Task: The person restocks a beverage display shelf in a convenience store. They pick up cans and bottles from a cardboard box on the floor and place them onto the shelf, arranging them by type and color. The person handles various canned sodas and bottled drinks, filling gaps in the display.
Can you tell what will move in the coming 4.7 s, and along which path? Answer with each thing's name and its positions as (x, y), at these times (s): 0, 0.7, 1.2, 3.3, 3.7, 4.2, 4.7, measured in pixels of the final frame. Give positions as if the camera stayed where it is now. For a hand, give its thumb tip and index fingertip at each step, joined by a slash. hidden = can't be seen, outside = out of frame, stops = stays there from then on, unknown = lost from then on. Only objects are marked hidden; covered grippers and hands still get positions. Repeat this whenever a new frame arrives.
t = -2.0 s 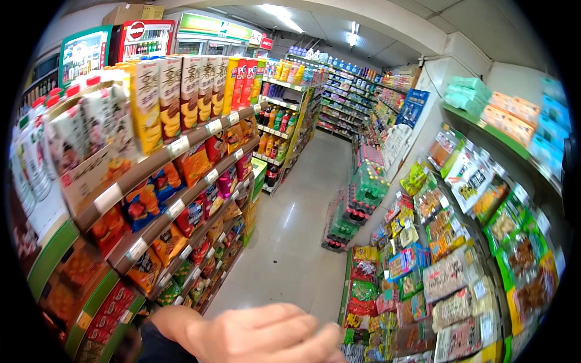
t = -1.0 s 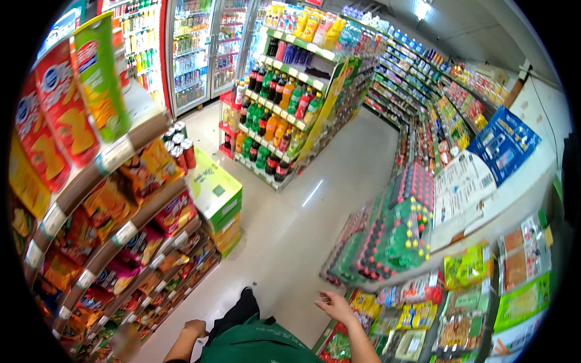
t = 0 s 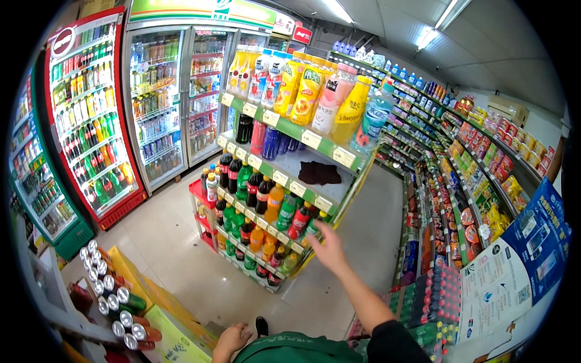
dark brown cloth: (319, 172) (298, 166) (328, 187) (305, 170) (338, 192) (324, 175) (324, 175)
left hand: (252, 334)/(246, 325) (230, 261)/(229, 254) (206, 254)/(208, 248) (204, 260)/(206, 256) (202, 262)/(202, 258) (203, 263)/(203, 259) (209, 258)/(209, 256)
right hand: (308, 235)/(314, 223) (297, 158)/(307, 155) (329, 172)/(335, 175) (305, 168)/(311, 167) (336, 193)/(343, 190) (321, 169)/(328, 167) (321, 180)/(320, 172)

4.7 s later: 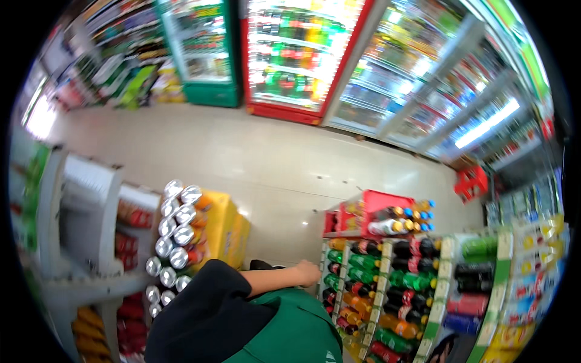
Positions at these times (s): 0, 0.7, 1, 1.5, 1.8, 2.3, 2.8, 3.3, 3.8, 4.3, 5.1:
dark brown cloth: (442, 349) (438, 356) outside outside outside (354, 342) (351, 265) (377, 201) stops
dark blue can: (461, 323) (461, 323) (461, 323) (461, 323) (461, 323) (461, 323) (461, 323) (461, 323) (461, 323) (459, 318) outside
left hand: (306, 283)/(308, 279) (297, 303)/(300, 292) (302, 297)/(310, 290) (319, 312)/(326, 307) (331, 351)/(336, 344) (350, 333)/(351, 327) (346, 253)/(347, 253) (375, 196)/(369, 193) (345, 226)/(344, 226) (392, 280)/(395, 278) (453, 305)/(473, 281)
right hand: (436, 350)/(445, 341) outside/(434, 354) outside outside outside (350, 335)/(359, 324) (340, 305)/(354, 294) (323, 319)/(334, 318) (391, 342)/(397, 343) (455, 311)/(461, 321) outside

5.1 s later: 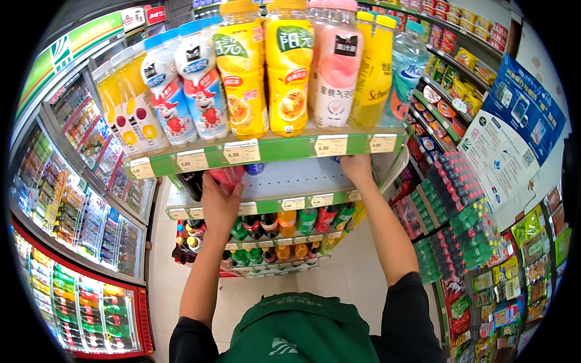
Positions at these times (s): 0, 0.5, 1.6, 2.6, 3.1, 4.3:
pink Monster can: (226, 178) (218, 180) (215, 226) (205, 248) (206, 238) (224, 177)
dark blue can: (338, 160) (320, 160) (298, 159) stops
left hand: (242, 185)/(213, 167) (236, 185)/(219, 168) (240, 224)/(215, 203) (232, 250)/(209, 223) (230, 238)/(209, 213) (240, 186)/(220, 167)
right hand: (337, 149)/(341, 139) (323, 146)/(325, 135) (247, 162)/(256, 143) (243, 168)/(262, 154) (233, 167)/(250, 156) (306, 150)/(313, 138)

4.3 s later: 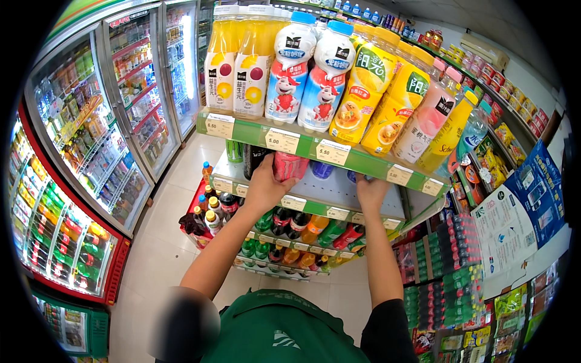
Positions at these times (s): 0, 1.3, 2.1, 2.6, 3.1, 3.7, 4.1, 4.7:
dark blue can: (321, 169) (321, 169) (386, 182) (392, 185) hidden hidden hidden hidden
left hand: (296, 180)/(281, 156) (284, 228)/(276, 208) (254, 244)/(250, 231) (253, 248)/(250, 237) (248, 249)/(246, 239) (253, 253)/(251, 244) (254, 256)/(252, 247) (249, 259)/(246, 249)
right hand: (359, 170)/(368, 161) (391, 169)/(396, 161) (391, 174)/(397, 166) (391, 180)/(399, 173) (382, 176)/(393, 170) (382, 177)/(395, 169) (384, 182)/(395, 176) (321, 151)/(324, 146)

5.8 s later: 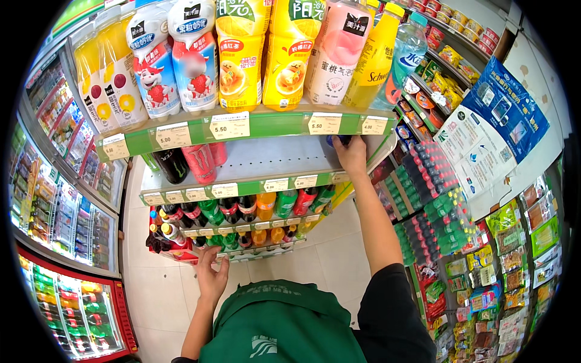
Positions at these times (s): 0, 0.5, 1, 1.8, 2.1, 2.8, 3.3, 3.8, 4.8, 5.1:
pink Monster can: (200, 163) (200, 163) (200, 163) (200, 163) (200, 163) (200, 163) (200, 163) (229, 151) (328, 144) (322, 145)
pink Monster can: (219, 153) (219, 153) (219, 153) (219, 153) (219, 153) (219, 153) (219, 153) hidden hidden (309, 141)
left hand: (226, 259)/(220, 249) (224, 262)/(218, 253) (223, 263)/(215, 254) (210, 272)/(202, 264) (224, 264)/(218, 255) (226, 259)/(219, 249) (212, 179)/(189, 153) (234, 164)/(227, 136) (318, 161)/(310, 127) (308, 165)/(287, 134)
right hand: (334, 137)/(345, 129) (337, 138)/(348, 131) (336, 143)/(351, 131) (279, 131)/(283, 121) (339, 153)/(352, 142) (349, 161)/(369, 145) (219, 159)/(233, 133) (220, 161)/(231, 139) (317, 154)/(326, 128) (314, 157)/(321, 135)

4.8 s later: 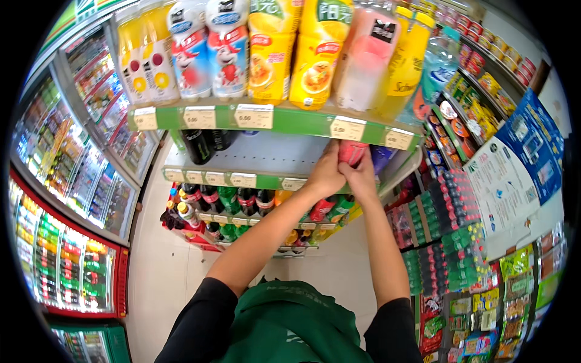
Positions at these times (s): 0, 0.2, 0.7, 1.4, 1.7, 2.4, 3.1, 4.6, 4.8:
pink Monster can: hidden (334, 147) (339, 144) (339, 142) (340, 145) (347, 148) (331, 145) hidden hidden
dark blue can: (251, 132) (251, 132) (269, 121) hidden hidden hidden hidden hidden hidden
left hand: (340, 168)/(338, 134) (329, 170)/(314, 137) (278, 121)/(265, 104) (295, 110)/(291, 98) (322, 115)/(321, 104) (358, 128)/(357, 123) (341, 118)/(341, 114) (215, 153)/(193, 132) (214, 155)/(194, 138)
right hand: (340, 161)/(353, 138) (337, 164)/(347, 143) (341, 163)/(357, 141) (343, 162)/(354, 143) (342, 164)/(355, 145) (349, 169)/(359, 151) (335, 165)/(346, 145) (244, 121)/(246, 110) (240, 119)/(242, 108)

